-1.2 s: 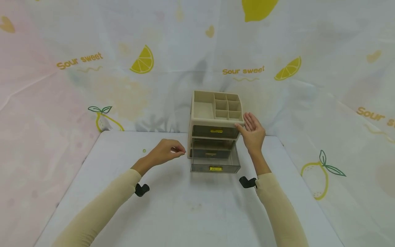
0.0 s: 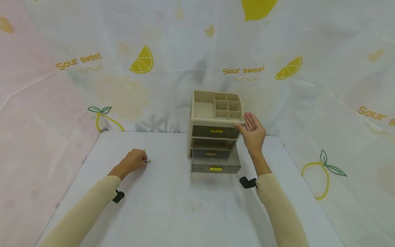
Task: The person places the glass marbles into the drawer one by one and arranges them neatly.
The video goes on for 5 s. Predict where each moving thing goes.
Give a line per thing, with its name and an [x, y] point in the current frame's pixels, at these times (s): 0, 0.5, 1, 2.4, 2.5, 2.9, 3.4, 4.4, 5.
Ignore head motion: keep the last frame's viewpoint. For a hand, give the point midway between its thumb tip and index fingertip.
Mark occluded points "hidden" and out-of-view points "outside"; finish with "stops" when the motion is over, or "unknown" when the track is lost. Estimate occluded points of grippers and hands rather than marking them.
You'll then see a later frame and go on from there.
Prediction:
blue glass marble: [146, 162] [146, 161] [148, 156] [183, 149] [186, 149] [198, 150] [209, 151] [223, 159] hidden
left hand: [142, 163] [142, 163] [144, 156] [179, 150] [182, 150] [195, 150] [206, 154] [220, 160] [218, 166]

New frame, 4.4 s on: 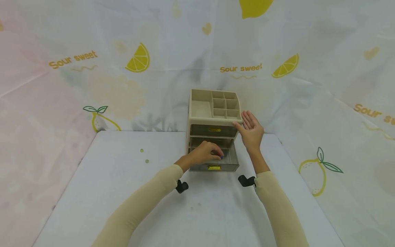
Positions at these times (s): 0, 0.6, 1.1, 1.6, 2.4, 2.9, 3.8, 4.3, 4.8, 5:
left hand: [218, 159] [217, 165] [215, 165] [215, 166] [216, 162] [212, 151] [186, 144] [165, 150] [148, 157] [144, 158]

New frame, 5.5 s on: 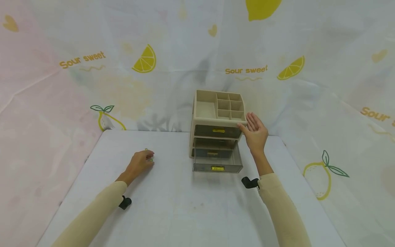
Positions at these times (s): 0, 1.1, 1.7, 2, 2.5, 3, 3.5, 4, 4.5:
pale green glass marble: [151, 160] [152, 157] [161, 153] [169, 151] [183, 149] [201, 146] [217, 151] [226, 159] hidden
left hand: [149, 159] [148, 158] [158, 153] [165, 150] [180, 147] [197, 147] [213, 153] [224, 159] [228, 163]

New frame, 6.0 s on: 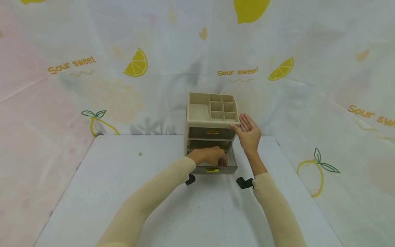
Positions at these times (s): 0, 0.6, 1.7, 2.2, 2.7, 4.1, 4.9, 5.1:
yellowish glass marble: [140, 154] [140, 154] [140, 154] hidden hidden [142, 151] [159, 145] [167, 144]
left hand: [219, 167] [210, 162] [176, 154] [152, 151] [136, 150] [138, 152] [156, 145] [164, 144]

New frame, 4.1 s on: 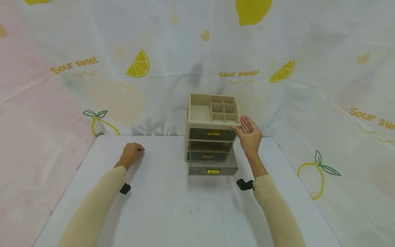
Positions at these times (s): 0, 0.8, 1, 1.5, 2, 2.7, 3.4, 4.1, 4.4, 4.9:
yellowish glass marble: [143, 151] [160, 145] [168, 145] [191, 144] [213, 153] [224, 161] hidden hidden hidden hidden
left hand: [138, 152] [156, 146] [165, 145] [187, 145] [209, 154] [221, 162] [221, 169] [221, 170] [221, 169] [220, 159]

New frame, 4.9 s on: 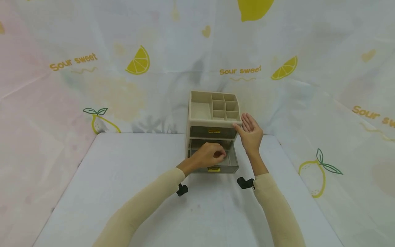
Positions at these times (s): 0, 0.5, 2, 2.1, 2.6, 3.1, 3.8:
translucent gray drawer with gold handle: [213, 162] [213, 162] [213, 162] [213, 162] [212, 156] [211, 152] [211, 144]
left hand: [221, 157] [221, 167] [213, 173] [212, 172] [211, 165] [210, 159] [210, 145]

